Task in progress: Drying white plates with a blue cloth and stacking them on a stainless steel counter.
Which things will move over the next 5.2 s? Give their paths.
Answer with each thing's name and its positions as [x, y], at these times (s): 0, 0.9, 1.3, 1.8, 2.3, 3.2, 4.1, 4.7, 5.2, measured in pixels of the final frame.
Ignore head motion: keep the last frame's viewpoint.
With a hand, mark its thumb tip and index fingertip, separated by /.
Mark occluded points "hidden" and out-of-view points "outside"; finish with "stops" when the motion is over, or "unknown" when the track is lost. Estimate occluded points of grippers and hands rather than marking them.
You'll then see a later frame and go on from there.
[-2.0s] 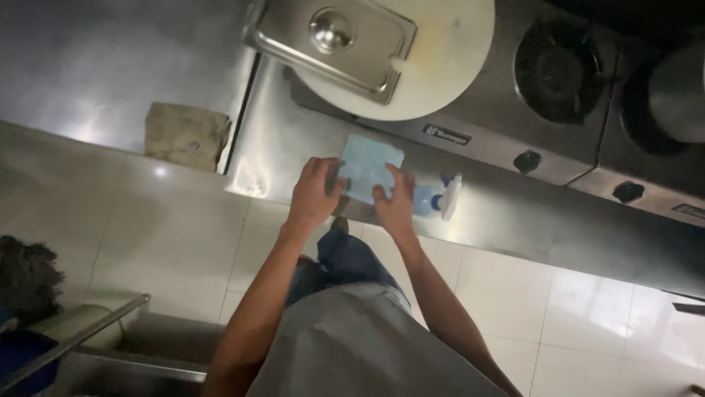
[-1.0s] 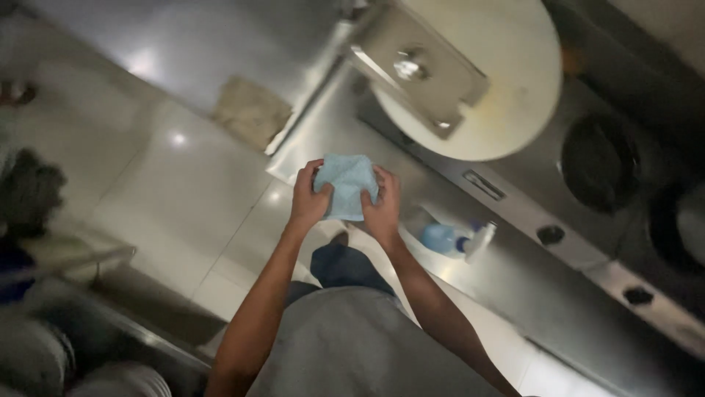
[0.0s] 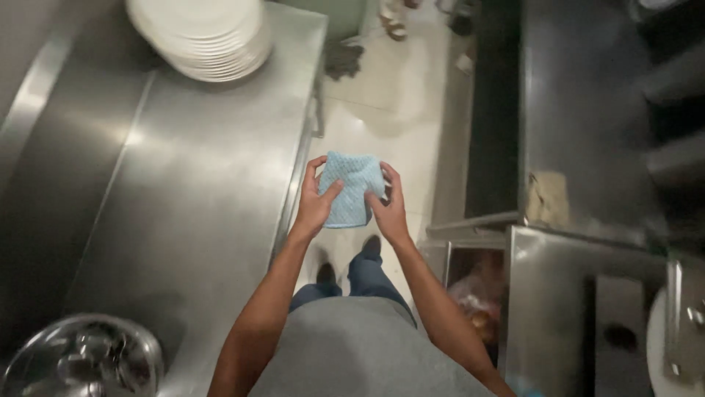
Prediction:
blue cloth: [350, 189] [299, 119] [262, 103] [248, 92] [234, 42] [225, 11] [204, 40] [158, 139] [129, 174]
white plate: [196, 9] [196, 9] [196, 9] [196, 9] [196, 9] outside [185, 21] [159, 146] [153, 160]
left hand: [341, 182]/[330, 159] [282, 117]/[263, 107] [243, 106]/[221, 97] [231, 100]/[209, 94] [223, 61]/[201, 54] [209, 45]/[172, 47] [176, 88]/[176, 86] [153, 191]/[167, 173] [154, 197]/[164, 184]
right hand: [368, 195]/[384, 166] [318, 118]/[303, 87] [278, 98]/[265, 69] [267, 80]/[248, 63] [253, 28]/[230, 13] outside [214, 17]/[193, 4] [177, 161]/[147, 140] [154, 189]/[125, 179]

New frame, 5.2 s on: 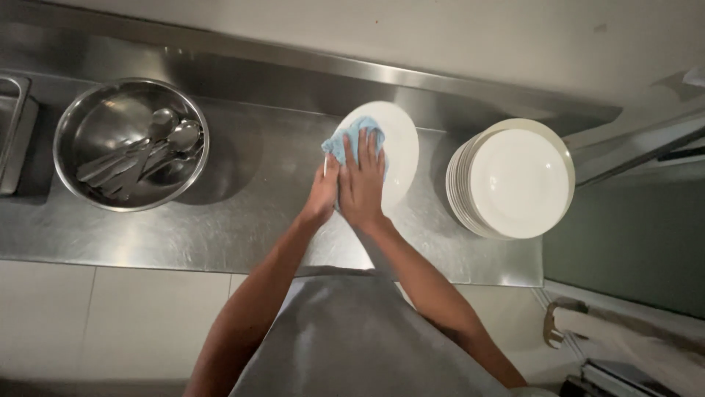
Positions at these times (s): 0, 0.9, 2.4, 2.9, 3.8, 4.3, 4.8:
blue cloth: [352, 141] [354, 161] [355, 161] [387, 126] [366, 122] [387, 150] [366, 125]
white plate: [374, 161] [377, 137] [377, 145] [380, 163] [380, 157] [359, 157] [384, 161]
left hand: [329, 157]/[343, 157] [306, 146]/[334, 145] [312, 140]/[328, 147] [322, 151]/[331, 162] [321, 143]/[336, 151] [298, 147]/[318, 154] [326, 146]/[340, 163]
right hand: [343, 168]/[346, 137] [343, 190]/[338, 165] [341, 188]/[339, 160] [369, 148]/[375, 119] [349, 147]/[349, 118] [377, 173]/[379, 145] [350, 152]/[351, 121]

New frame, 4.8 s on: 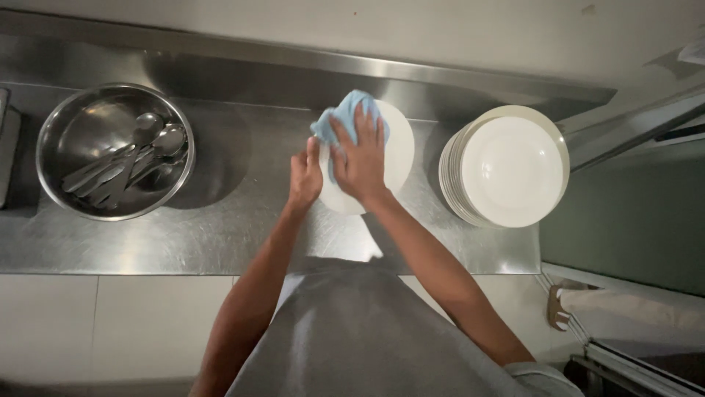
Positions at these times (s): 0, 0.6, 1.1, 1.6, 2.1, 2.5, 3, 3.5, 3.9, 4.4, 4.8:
blue cloth: [349, 119] [389, 161] [406, 155] [410, 144] [374, 123] [351, 156] [361, 118] [376, 117] [381, 165] [402, 141] [366, 112]
white plate: [363, 157] [341, 143] [359, 161] [359, 173] [359, 170] [354, 148] [356, 157] [341, 154] [336, 143] [354, 167] [363, 162]
left hand: [311, 141]/[328, 158] [280, 141]/[307, 151] [306, 143]/[310, 127] [305, 140]/[328, 148] [321, 148]/[329, 158] [304, 146]/[323, 151] [314, 146]/[336, 158] [304, 148]/[323, 159] [283, 148]/[308, 141] [298, 118]/[332, 129] [319, 141]/[334, 150]
right hand: [334, 147]/[333, 116] [396, 142]/[393, 136] [434, 140]/[419, 143] [411, 145]/[416, 127] [373, 141]/[378, 111] [336, 186]/[331, 167] [346, 146]/[347, 120] [371, 124]/[379, 102] [387, 147]/[385, 143] [399, 130]/[396, 137] [350, 138]/[356, 109]

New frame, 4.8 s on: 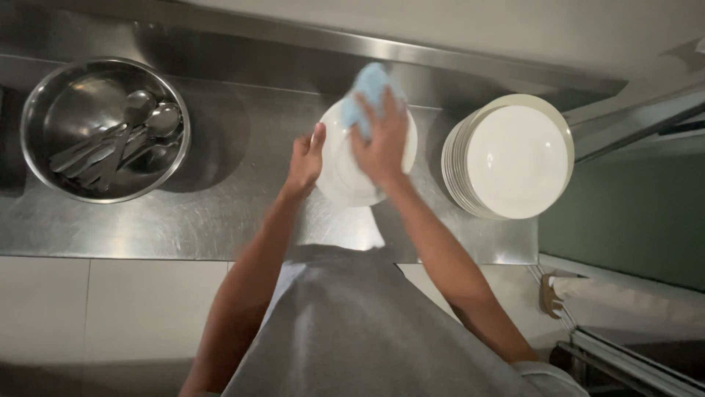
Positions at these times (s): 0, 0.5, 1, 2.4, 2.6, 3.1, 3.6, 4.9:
blue cloth: [370, 97] [379, 89] [362, 137] [350, 125] [324, 123] [297, 118] [313, 113] [563, 207]
white plate: [365, 150] [344, 134] [341, 131] [308, 164] [283, 167] [261, 161] [268, 158] [267, 158]
left hand: [319, 126]/[334, 136] [298, 127]/[306, 138] [285, 126]/[309, 125] [255, 156]/[252, 139] [243, 166]/[232, 153] [239, 170]/[209, 154] [255, 169]/[218, 150] [477, 162]/[480, 135]
right hand: [353, 124]/[360, 94] [367, 106]/[379, 76] [340, 162]/[348, 133] [347, 139]/[352, 115] [318, 138]/[323, 115] [290, 132]/[291, 113] [305, 126]/[311, 105] [570, 186]/[572, 186]

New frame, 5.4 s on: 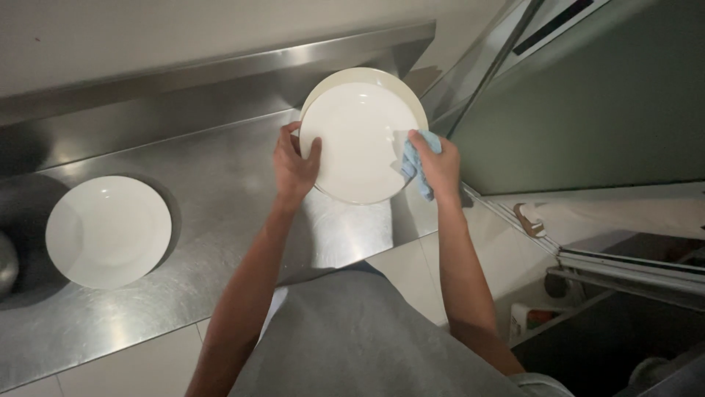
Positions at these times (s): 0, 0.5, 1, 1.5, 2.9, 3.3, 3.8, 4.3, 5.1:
blue cloth: [419, 160] [411, 156] [343, 162] [257, 182] [140, 186] [178, 156] [155, 192] [165, 167] [149, 182]
white plate: [360, 142] [357, 143] [282, 159] [206, 187] [192, 185] [213, 193] [217, 187] [204, 187] [202, 179]
left hand: [319, 142]/[300, 124] [313, 141]/[296, 129] [231, 163]/[234, 149] [163, 198]/[175, 182] [177, 225]/[186, 198] [198, 228]/[204, 200] [194, 223]/[207, 207] [185, 229]/[185, 198] [175, 221]/[182, 189]
right hand: [413, 134]/[416, 141] [408, 127]/[406, 138] [332, 131]/[335, 141] [238, 154]/[254, 157] [154, 206]/[134, 173] [178, 173]/[165, 140] [165, 210]/[142, 185] [168, 188]/[153, 158] [151, 199]/[135, 175]

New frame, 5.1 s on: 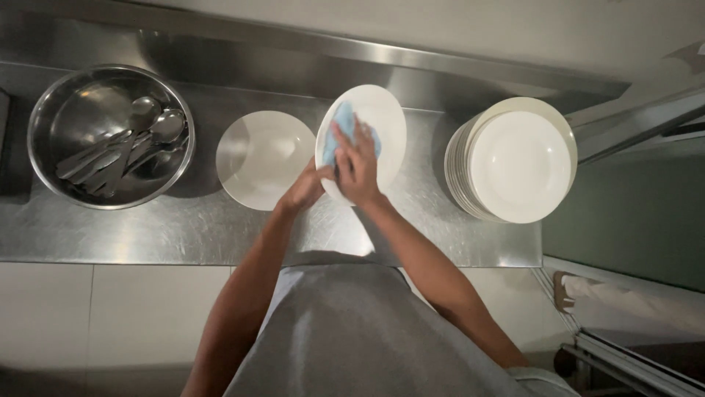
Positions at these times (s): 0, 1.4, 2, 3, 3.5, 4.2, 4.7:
blue cloth: [346, 132] [381, 118] [348, 140] [388, 100] [345, 137] [390, 149] [401, 165]
white plate: [361, 144] [340, 131] [363, 142] [360, 147] [366, 154] [347, 141] [364, 144]
left hand: [332, 173]/[335, 147] [287, 134]/[306, 139] [314, 141]/[334, 145] [322, 139]/[334, 151] [326, 140]/[327, 147] [295, 139]/[315, 147] [299, 132]/[323, 129]
right hand: [341, 147]/[337, 122] [373, 131]/[376, 105] [335, 157]/[332, 133] [375, 114]/[380, 86] [331, 161]/[324, 136] [392, 130]/[401, 117] [433, 131]/[405, 124]

